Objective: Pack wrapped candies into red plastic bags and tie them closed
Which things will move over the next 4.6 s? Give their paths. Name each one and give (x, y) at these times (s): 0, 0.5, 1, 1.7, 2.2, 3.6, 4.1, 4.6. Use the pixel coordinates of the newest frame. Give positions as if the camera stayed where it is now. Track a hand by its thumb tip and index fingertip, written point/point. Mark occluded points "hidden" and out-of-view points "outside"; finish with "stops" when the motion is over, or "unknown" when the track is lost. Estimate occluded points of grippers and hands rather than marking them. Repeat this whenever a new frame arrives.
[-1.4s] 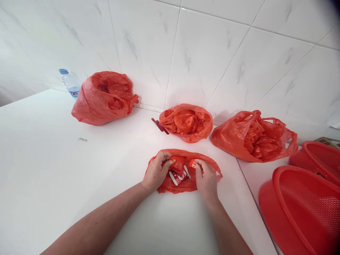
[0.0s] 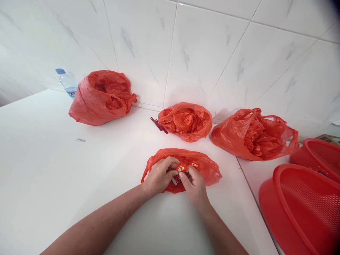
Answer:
left hand: (174, 171)/(178, 166) (176, 171)/(180, 164) (176, 171)/(179, 167) (174, 166)/(176, 171) (176, 166)/(176, 169) (173, 165)/(173, 172) stops
right hand: (181, 173)/(185, 179) (188, 168)/(187, 176) (188, 168)/(184, 170) (186, 170)/(184, 169) (187, 169)/(187, 171) (185, 171)/(186, 176) stops

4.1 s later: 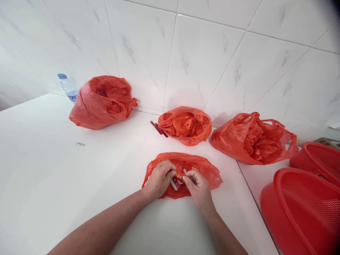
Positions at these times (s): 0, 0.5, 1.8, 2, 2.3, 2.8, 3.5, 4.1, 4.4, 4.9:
red and white candy packet: (177, 183) (177, 183) (179, 180) (180, 180) (179, 179) (179, 179) (187, 172) (192, 173) (193, 173) (194, 176)
red and gold candy packet: (179, 176) (179, 177) (179, 170) (179, 169) (178, 166) (179, 164) (175, 163) (175, 161) (175, 159) (172, 160)
left hand: (173, 171)/(173, 176) (173, 172)/(173, 177) (174, 172)/(178, 170) (172, 173)/(177, 170) (171, 171)/(175, 169) (171, 171)/(177, 164) (168, 167)/(173, 166) (167, 165)/(171, 168) (168, 164)/(169, 167) (163, 162)/(160, 165)
right hand: (185, 176)/(186, 180) (184, 177)/(184, 182) (190, 176)/(190, 177) (190, 175)/(191, 177) (191, 175)/(189, 177) (190, 175)/(188, 169) (189, 175)/(186, 175) (196, 170)/(191, 170) (197, 169)/(193, 167) (197, 172)/(196, 163)

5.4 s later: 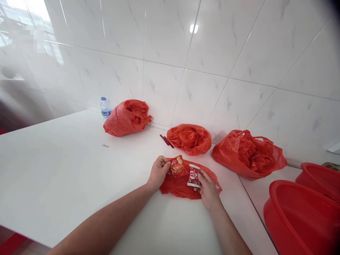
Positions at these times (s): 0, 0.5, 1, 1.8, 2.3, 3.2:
red and white candy packet: (194, 176) (195, 175) (203, 171) (187, 173) (198, 170) (196, 173)
red and gold candy packet: (177, 167) (178, 167) (177, 164) (182, 180) (184, 174) (183, 176)
left hand: (171, 161)/(167, 163) (171, 162)/(168, 164) (171, 163)/(169, 165) (178, 183)/(184, 181) (174, 174)/(182, 177) (165, 163)/(164, 156)
right hand: (197, 173)/(196, 169) (200, 171)/(196, 171) (200, 172)/(202, 169) (192, 178)/(187, 171) (202, 175)/(199, 171) (198, 176)/(199, 168)

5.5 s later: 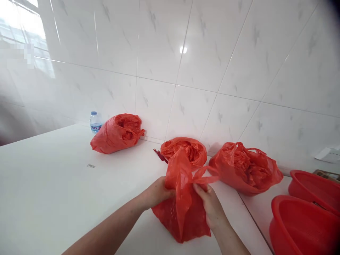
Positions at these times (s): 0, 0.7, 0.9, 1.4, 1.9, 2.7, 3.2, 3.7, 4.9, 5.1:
red plastic bag: (182, 198) (180, 195) (181, 201) (175, 199) (176, 205) (178, 203) (178, 206) (179, 208) stops
left hand: (182, 187)/(183, 183) (176, 186)/(180, 176) (180, 188)/(180, 181) (167, 178)/(169, 181) (178, 186)/(177, 188) (172, 177)/(181, 180) (171, 177)/(173, 188) (178, 186)/(178, 187) (175, 186)/(178, 185) (179, 189)/(180, 186)
right hand: (196, 183)/(192, 179) (189, 178)/(188, 184) (183, 183)/(184, 188) (179, 183)/(176, 178) (172, 192)/(172, 189) (182, 184)/(176, 189) (177, 190)/(173, 177) (177, 192)/(172, 185) (178, 193)/(173, 180) (177, 190)/(174, 182)

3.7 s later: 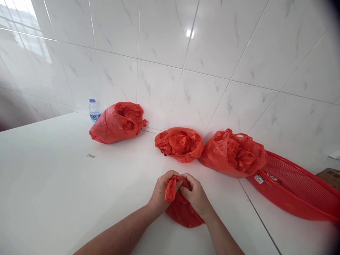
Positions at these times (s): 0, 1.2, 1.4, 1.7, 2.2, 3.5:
red plastic bag: (183, 203) (183, 203) (184, 204) (184, 206) (187, 201) (179, 189)
left hand: (182, 181)/(182, 182) (179, 180)/(182, 179) (183, 184)/(185, 181) (183, 183)/(189, 183) (176, 178)/(182, 174) (179, 196)/(183, 180)
right hand: (180, 186)/(176, 179) (182, 188)/(177, 174) (181, 185)/(178, 176) (184, 181)/(180, 175) (196, 175)/(196, 172) (190, 182)/(186, 179)

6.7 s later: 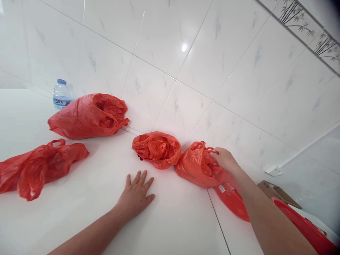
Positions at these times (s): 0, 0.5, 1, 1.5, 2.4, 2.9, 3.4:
red plastic bag: (212, 160) (219, 164) (156, 196) (165, 205) (183, 220) (177, 220) (178, 220)
left hand: (152, 195)/(153, 179) (154, 190)/(154, 174) (156, 190)/(159, 185) (167, 219)/(165, 183) (159, 204)/(160, 195) (167, 220)/(175, 219) (166, 243)/(174, 218)
right hand: (219, 149)/(218, 151) (222, 168)/(217, 157) (157, 222)/(152, 214) (167, 211)/(170, 209) unknown

